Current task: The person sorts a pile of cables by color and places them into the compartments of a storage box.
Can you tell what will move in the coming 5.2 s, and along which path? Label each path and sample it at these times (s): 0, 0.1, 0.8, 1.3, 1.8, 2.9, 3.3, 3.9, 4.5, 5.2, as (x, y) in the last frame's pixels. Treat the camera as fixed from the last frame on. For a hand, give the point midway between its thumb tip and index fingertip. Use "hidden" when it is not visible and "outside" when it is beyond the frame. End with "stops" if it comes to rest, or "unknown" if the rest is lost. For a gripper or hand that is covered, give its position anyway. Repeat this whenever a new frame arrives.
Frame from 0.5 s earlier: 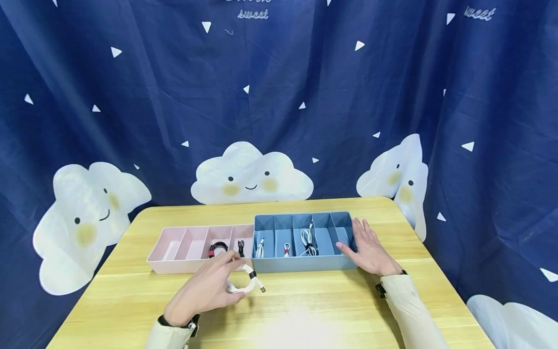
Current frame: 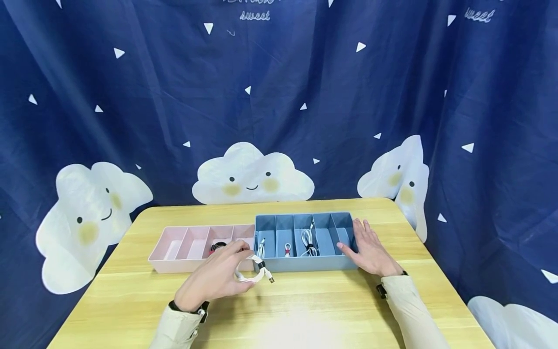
coiled white cable with black strap: (250, 269) (252, 267) (262, 256) (270, 249) (278, 241) (298, 237) (304, 237) (309, 233) (315, 233) (321, 232)
left hand: (252, 270) (253, 268) (263, 258) (272, 250) (280, 243) (300, 239) (305, 238) (311, 234) (316, 234) (321, 235)

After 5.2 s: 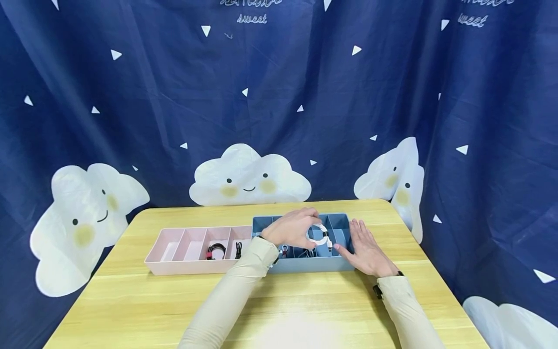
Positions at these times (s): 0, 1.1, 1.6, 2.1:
coiled white cable with black strap: (317, 234) (320, 236) (323, 242) (323, 244)

